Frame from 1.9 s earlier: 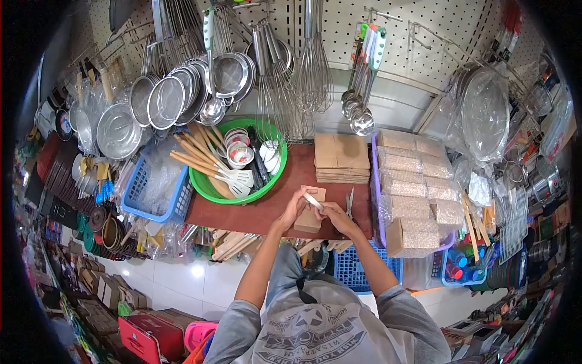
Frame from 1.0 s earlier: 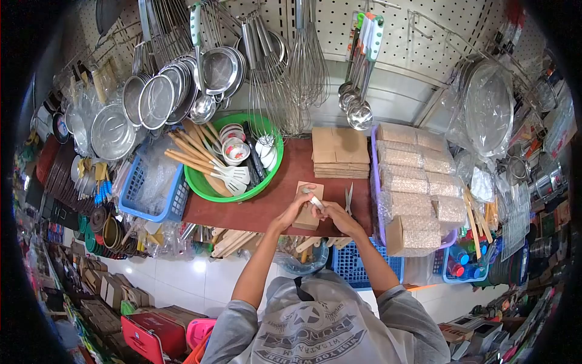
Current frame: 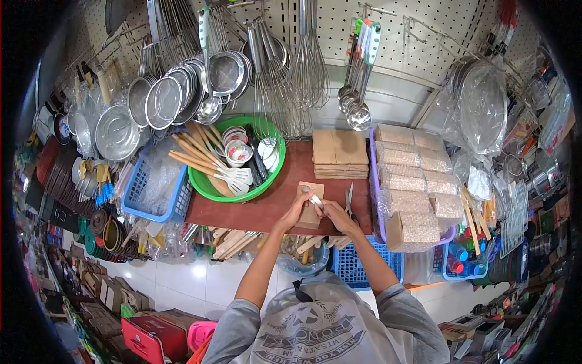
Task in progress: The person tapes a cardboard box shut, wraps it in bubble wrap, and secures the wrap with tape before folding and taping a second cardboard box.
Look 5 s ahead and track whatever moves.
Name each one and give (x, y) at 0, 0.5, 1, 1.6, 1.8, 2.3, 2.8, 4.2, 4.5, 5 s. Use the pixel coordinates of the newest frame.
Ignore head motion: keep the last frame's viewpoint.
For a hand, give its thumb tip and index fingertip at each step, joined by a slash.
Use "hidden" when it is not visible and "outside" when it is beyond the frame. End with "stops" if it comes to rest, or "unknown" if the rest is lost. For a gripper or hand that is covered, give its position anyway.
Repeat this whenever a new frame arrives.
right hand: (322, 209)/(322, 215) (322, 201)/(320, 212) (323, 205)/(322, 214) (326, 207)/(318, 213) (327, 208)/(318, 213) (330, 210)/(330, 194) (329, 213)/(331, 209) (330, 215)/(333, 211) (331, 215)/(335, 211) (332, 211)/(332, 204)

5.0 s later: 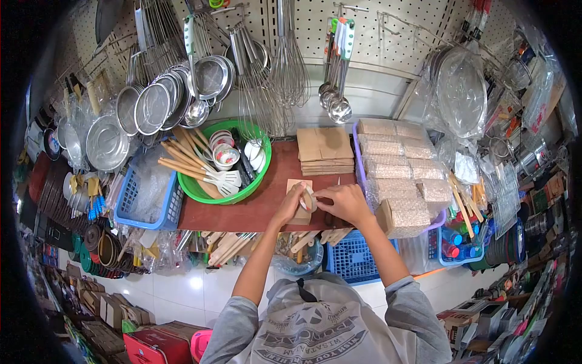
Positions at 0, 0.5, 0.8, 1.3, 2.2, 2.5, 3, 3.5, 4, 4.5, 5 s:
roll of clear tape: (308, 199) (306, 196) (296, 202) (289, 198) (290, 203) (287, 197) (293, 198) (288, 200) stops
left hand: (301, 183)/(309, 190) (295, 180)/(306, 187) (275, 177)/(297, 182) (272, 186)/(287, 184) (288, 215)/(280, 209) (294, 202)/(281, 198) (304, 213)/(283, 190) (299, 215)/(280, 191) (296, 214)/(283, 188) stops
right hand: (321, 203)/(320, 196) (319, 203)/(323, 197) (314, 196)/(314, 192) (309, 200)/(309, 198) (307, 199)/(306, 199) (308, 197)/(305, 199) (308, 196)/(305, 199) (304, 200)/(302, 201) stops

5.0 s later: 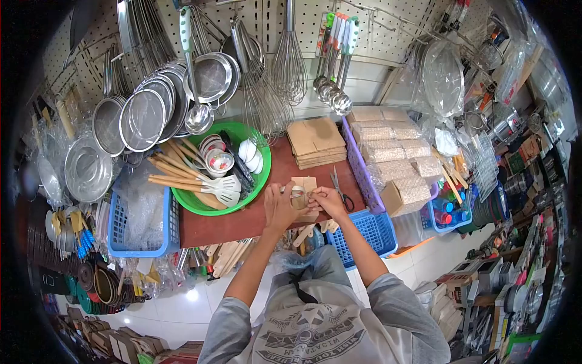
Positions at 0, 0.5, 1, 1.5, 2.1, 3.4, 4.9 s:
black-handled scissors: (339, 191) (339, 191) (339, 191) (339, 191) (335, 182) (318, 174) (316, 176)
right hand: (310, 193)/(312, 195) (309, 190)/(312, 191) (310, 190)/(313, 191) (311, 189)/(314, 189) (325, 190)/(335, 183) (311, 188)/(324, 182) (312, 187)/(321, 181)

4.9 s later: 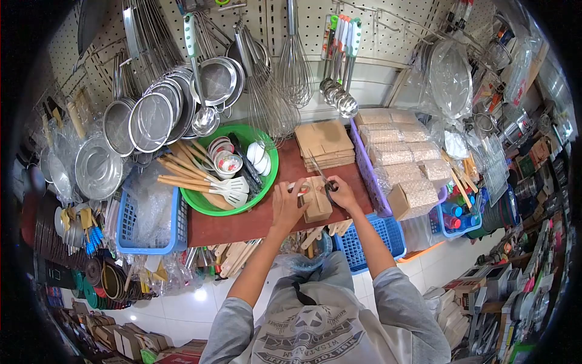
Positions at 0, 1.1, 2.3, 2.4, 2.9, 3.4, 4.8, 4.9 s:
roll of clear tape: (298, 191) (299, 196) (298, 196) (298, 196) (295, 195) (292, 195) (288, 188) (284, 198)
black-handled scissors: (324, 178) (328, 215) (318, 214) (318, 213) (319, 213) (334, 201) (330, 194) (341, 196)
right hand: (319, 190)/(328, 184) (326, 217)/(326, 228) (311, 212)/(314, 224) (311, 211)/(315, 224) (311, 213)/(317, 226) (331, 203)/(332, 217) (331, 189)/(334, 185) (326, 187)/(330, 185)

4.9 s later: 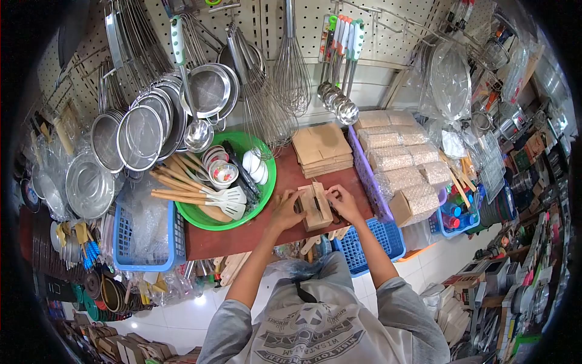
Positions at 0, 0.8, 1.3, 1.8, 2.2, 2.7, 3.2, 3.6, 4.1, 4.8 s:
left hand: (306, 215)/(303, 192) (315, 204)/(305, 194) (306, 202)/(303, 194) (310, 203)/(303, 194) (312, 201)/(303, 194) (308, 200)/(303, 195) (310, 204)/(304, 196) (307, 206)/(305, 192) (315, 227)/(310, 213) (263, 255)/(254, 247)
right hand: (326, 195)/(330, 193) (317, 203)/(326, 205) (317, 203)/(327, 205) (316, 201)/(327, 203) (317, 202)/(327, 202) (319, 202)/(328, 202) (319, 199)/(327, 199) (319, 200)/(327, 196) (319, 200)/(325, 192) (279, 248)/(270, 237)

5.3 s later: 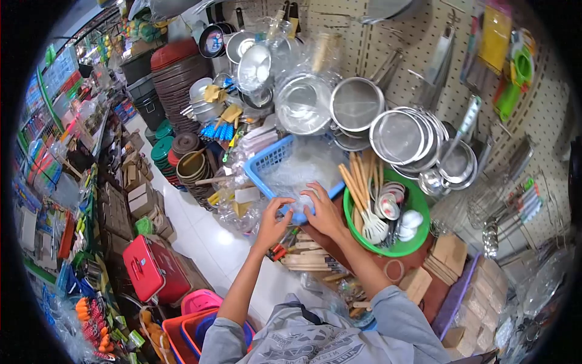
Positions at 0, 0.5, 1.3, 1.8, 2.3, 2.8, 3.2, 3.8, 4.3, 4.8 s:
sheet of bubble wrap: (307, 175) (307, 175) (293, 171) (301, 174) (304, 178) (297, 169) (303, 175) (349, 193) (399, 239) (429, 271)
left hand: (291, 211)/(292, 202) (284, 189)/(287, 176) (274, 162)/(276, 164) (283, 171)/(283, 163) (280, 172)/(282, 165) (268, 168)/(268, 177) (273, 173)/(272, 176) (314, 187)/(310, 186) (390, 249)/(391, 237) (415, 287)/(418, 282)
right hand: (307, 208)/(304, 194) (308, 189)/(306, 178) (299, 170)/(307, 159) (318, 169)/(319, 166) (318, 167)/(317, 158) (309, 167)/(313, 156) (317, 170)/(318, 168) (371, 195)/(365, 188) (434, 242)/(428, 242) (466, 265)/(462, 260)

